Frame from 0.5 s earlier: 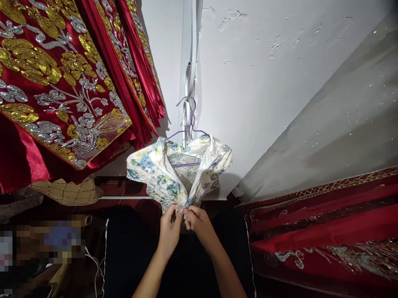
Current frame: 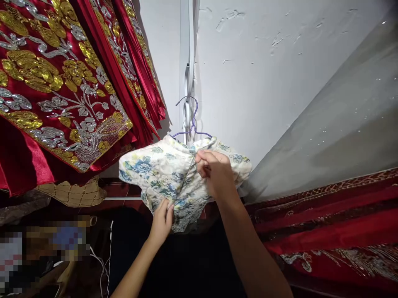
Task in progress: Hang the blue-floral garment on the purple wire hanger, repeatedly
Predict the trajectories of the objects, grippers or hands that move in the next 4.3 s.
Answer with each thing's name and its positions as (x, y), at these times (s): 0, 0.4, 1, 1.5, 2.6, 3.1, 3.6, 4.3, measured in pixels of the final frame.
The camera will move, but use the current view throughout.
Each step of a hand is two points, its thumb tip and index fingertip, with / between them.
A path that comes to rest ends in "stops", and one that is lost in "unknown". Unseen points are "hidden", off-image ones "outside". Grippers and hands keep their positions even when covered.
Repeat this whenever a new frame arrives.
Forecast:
white blue-floral garment: (180, 180) (184, 182) (177, 177) (200, 190) (187, 228) (176, 201) (180, 198) (177, 194)
left hand: (173, 206)/(175, 209) (179, 163)/(182, 154) (126, 178)/(129, 168) (168, 185)/(171, 186) (180, 209)/(188, 192) (154, 214)/(153, 213) (143, 194)/(145, 189) (139, 174)/(140, 176)
right hand: (198, 153)/(197, 165) (195, 159)/(192, 174) (181, 198)/(184, 214) (199, 217)/(201, 232) unknown

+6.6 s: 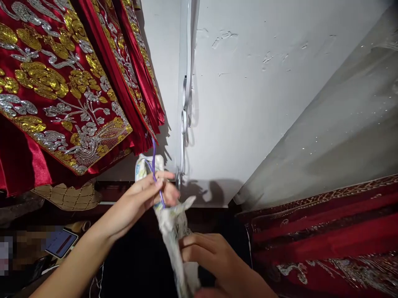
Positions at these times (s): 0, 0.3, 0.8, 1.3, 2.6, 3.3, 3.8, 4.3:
white blue-floral garment: (171, 225) (150, 243) (178, 185) (190, 176) (189, 181) (181, 179) (183, 174) (192, 182)
purple wire hanger: (157, 180) (143, 233) (168, 135) (184, 129) (183, 140) stops
left hand: (164, 182)/(175, 176) (135, 246)/(141, 248) (138, 185)/(143, 172) (181, 192)/(182, 190) (186, 161)/(171, 156) (183, 167)/(172, 163) (180, 182)/(173, 176) (170, 145)/(165, 141)
right hand: outside/(182, 268) (209, 197)/(207, 179) (232, 143)/(227, 148) (255, 143)/(248, 144) (187, 208)/(187, 210) (187, 161)/(184, 165) (226, 144)/(222, 145) (238, 184)/(242, 182)

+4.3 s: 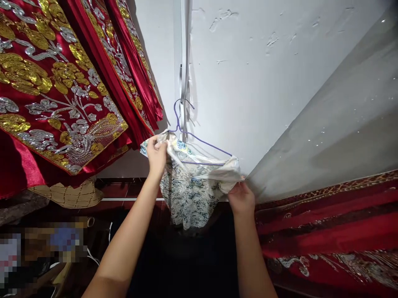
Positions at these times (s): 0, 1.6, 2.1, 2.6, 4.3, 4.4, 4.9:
white blue-floral garment: (192, 178) (190, 241) (169, 201) (176, 195) (189, 184) (176, 211) (117, 245)
purple wire hanger: (185, 138) (185, 138) (185, 138) (185, 138) (138, 142) (136, 160) (114, 193)
left hand: (167, 141)/(163, 137) (168, 233)/(162, 235) (148, 205)/(144, 208) (148, 162)/(146, 159) (152, 148)/(147, 143) (151, 148)/(152, 149) (154, 156)/(156, 173)
right hand: (240, 179)/(243, 177) (193, 242)/(186, 243) (198, 164)/(196, 167) (199, 180)/(201, 184) (236, 194)/(198, 168) (206, 248)/(174, 205) (186, 209)/(177, 176)

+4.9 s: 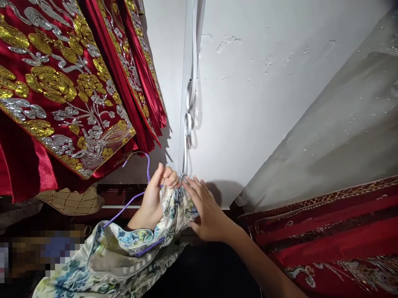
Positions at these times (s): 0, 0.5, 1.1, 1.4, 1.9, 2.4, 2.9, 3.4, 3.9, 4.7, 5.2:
white blue-floral garment: (127, 252) (186, 187) (178, 180) (180, 183) (174, 184) (186, 181) (184, 181) (185, 180) (179, 184) (188, 185) (181, 178)
purple wire hanger: (142, 197) (209, 137) (188, 145) (191, 146) stops
left hand: (164, 163)/(167, 179) (142, 192)/(141, 189) (175, 181)/(169, 180) (170, 199)/(166, 194) (162, 217)/(160, 203) (168, 215)/(166, 223) (172, 213)/(171, 226) (189, 214)/(177, 214) (192, 211)/(182, 215) (188, 158)/(189, 161) unknown
right hand: (193, 216)/(185, 182) (225, 180)/(239, 153) (216, 180)/(225, 155) (216, 194)/(217, 189) (183, 206)/(186, 225) (187, 211)/(187, 226) (188, 215)/(191, 230) (190, 218)/(190, 233) (197, 153)/(195, 163) (195, 161)/(198, 173) (186, 192)/(191, 207)

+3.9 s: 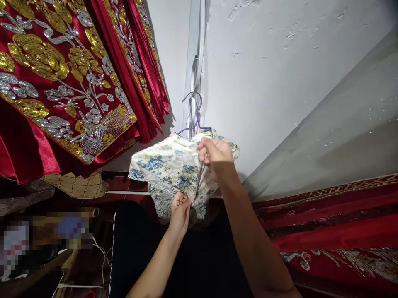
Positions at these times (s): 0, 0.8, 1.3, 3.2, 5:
white blue-floral garment: (182, 172) (190, 173) (183, 166) (232, 224) (207, 180)
left hand: (193, 198)/(183, 202) (191, 145)/(192, 148) unknown
right hand: (201, 140)/(199, 151) (198, 149)/(201, 161) (188, 180)/(192, 194) (248, 208)/(257, 218) unknown

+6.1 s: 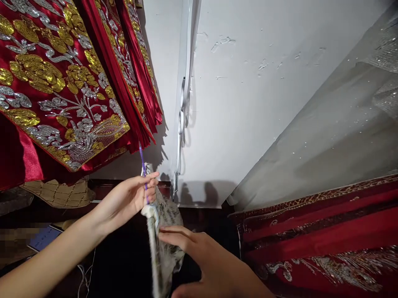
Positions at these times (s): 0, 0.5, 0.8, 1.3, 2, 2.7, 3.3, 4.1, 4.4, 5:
white blue-floral garment: (162, 236) (136, 206) (173, 187) (180, 183) (175, 182) (177, 175) (186, 180) (175, 177) (177, 179) (189, 177)
purple wire hanger: (145, 178) (134, 175) (160, 132) (176, 141) stops
left hand: (154, 180)/(161, 178) (129, 171)/(122, 175) (136, 151)/(135, 138) (174, 195)/(172, 191) (179, 186)/(178, 193) (184, 204)/(185, 212) (185, 157)/(187, 164) (174, 174)/(175, 181) (180, 163)/(179, 170) (178, 190)/(176, 196)
right hand: outside/(160, 239) (197, 179)/(190, 173) (216, 149)/(211, 158) (233, 161)/(228, 169) (231, 156)/(224, 160) (182, 208)/(182, 212) (186, 214)/(186, 218) (188, 154)/(184, 157) (186, 161)/(183, 164) (252, 152)/(245, 155)

